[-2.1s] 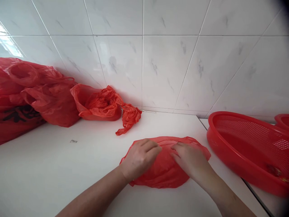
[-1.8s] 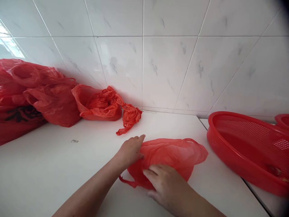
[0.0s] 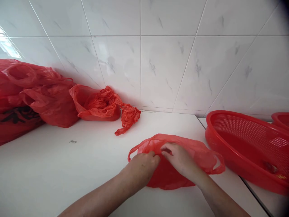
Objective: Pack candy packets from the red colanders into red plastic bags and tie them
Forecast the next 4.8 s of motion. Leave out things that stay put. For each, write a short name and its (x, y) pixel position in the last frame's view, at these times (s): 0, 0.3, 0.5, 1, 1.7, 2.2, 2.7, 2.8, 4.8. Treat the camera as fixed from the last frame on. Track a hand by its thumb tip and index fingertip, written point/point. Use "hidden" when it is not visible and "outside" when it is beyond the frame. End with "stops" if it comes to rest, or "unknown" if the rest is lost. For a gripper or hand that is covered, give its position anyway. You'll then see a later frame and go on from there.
red plastic bag with handles: (174, 163) (165, 158) (165, 159) (162, 166) (161, 158) (160, 158) (160, 158) (160, 158) (164, 151)
red colander: (251, 149) (251, 149) (251, 149) (251, 149) (251, 149) (251, 149) outside outside outside
left hand: (143, 170)/(152, 169) (141, 162)/(143, 157) (142, 161)/(144, 152) (152, 156)/(157, 146) (150, 170)/(155, 161) (139, 134)/(137, 139) (128, 127)/(127, 130) (132, 129)/(130, 132) (142, 158)/(149, 160)
right hand: (165, 152)/(162, 155) (168, 161)/(166, 163) (166, 164)/(164, 163) (157, 194)/(148, 198) (173, 139)/(170, 134) (226, 136)/(228, 125) (270, 192)/(251, 175) (268, 195)/(250, 175) unknown

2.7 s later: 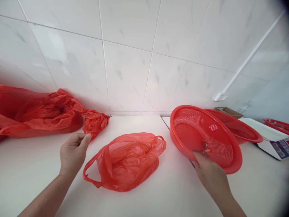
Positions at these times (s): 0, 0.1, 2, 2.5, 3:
red plastic bag with handles: (129, 162) (129, 162) (132, 154) (135, 155) (136, 156)
red colander: (205, 139) (209, 140) (209, 144) stops
handful of small dark red candies: (205, 148) (205, 148) hidden hidden (197, 129)
left hand: (91, 137)/(91, 141) (96, 138)/(94, 142) (110, 168)/(117, 168) (112, 169)/(118, 170) (113, 171)/(119, 171)

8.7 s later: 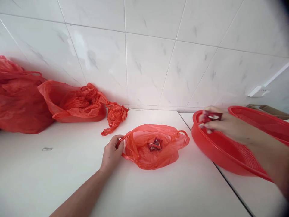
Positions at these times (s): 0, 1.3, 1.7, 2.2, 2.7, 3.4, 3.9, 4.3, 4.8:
red colander with white sticker: (262, 124) (262, 124) (262, 124) (262, 124) (262, 124) (262, 124) (262, 124) (236, 126) (223, 125)
plain red candy packet: hidden (155, 137) (156, 137) (156, 133) (175, 123) (213, 138) (201, 138) (222, 123) hidden

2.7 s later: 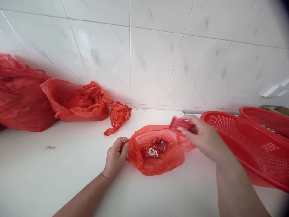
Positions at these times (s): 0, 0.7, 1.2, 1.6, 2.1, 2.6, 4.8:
red plastic bag with handles: (156, 150) (158, 149) (157, 149) (158, 149) (157, 149) (156, 149) (146, 148)
red colander with white sticker: (267, 122) (267, 122) (267, 122) (265, 133) (241, 129) (230, 133) (230, 133)
plain red candy packet: (182, 125) (224, 142) (210, 141) (236, 126) hidden hidden hidden
left hand: (127, 144)/(129, 142) (128, 144)/(129, 142) (129, 144)/(129, 142) (129, 144)/(130, 142) (129, 143)/(129, 142) (125, 139)/(124, 134) unknown
right hand: (186, 130)/(182, 121) (228, 131)/(228, 125) (215, 144)/(211, 142) (243, 128)/(242, 122) (235, 137)/(230, 137) (188, 142)/(193, 128) (156, 147)/(152, 133)

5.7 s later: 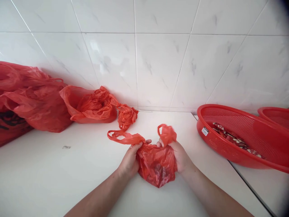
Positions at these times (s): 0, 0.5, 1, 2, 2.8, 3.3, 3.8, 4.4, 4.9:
red plastic bag with handles: (156, 163) (155, 168) (156, 173) (157, 172) (154, 170) (155, 174) (151, 171) (144, 159) (141, 161)
left hand: (143, 142)/(148, 143) (145, 142)/(141, 154) (146, 144)/(149, 156) (149, 147)/(151, 149) (144, 143)/(144, 142) (153, 151)/(157, 153) (146, 145)/(148, 146) (126, 135)/(131, 137) (115, 134)/(117, 136)
right hand: (163, 141)/(163, 144) (159, 145)/(157, 149) (155, 145)/(150, 150) (152, 149)/(150, 149) (151, 156)/(151, 144) (152, 154)/(151, 151) (160, 146)/(157, 139) (159, 151)/(157, 148) (168, 164)/(162, 159)

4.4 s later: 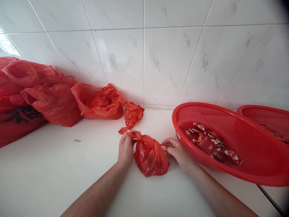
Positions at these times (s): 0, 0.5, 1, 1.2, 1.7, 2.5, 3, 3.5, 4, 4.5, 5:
red plastic bag with handles: (150, 156) (148, 158) (149, 158) (150, 159) (152, 158) (151, 162) (152, 161) (155, 164) (156, 168) (161, 175) (158, 175)
left hand: (133, 132)/(137, 133) (123, 130)/(124, 132) (142, 163)/(141, 135) (152, 171)/(151, 135) (151, 154)/(149, 158) (148, 155)/(149, 139) (143, 143)/(148, 141) (145, 143)/(145, 149) (148, 144)/(149, 149) (156, 159)/(159, 160) (153, 157)/(160, 155)
right hand: (166, 150)/(164, 146) (175, 163)/(169, 158) (177, 171)/(180, 156) (160, 178)/(165, 150) (156, 154)/(155, 159) (170, 152)/(164, 141) (166, 148)/(161, 141) (167, 146)/(166, 150) (156, 159)/(151, 145) (159, 155)/(160, 152) (157, 160)/(157, 155)

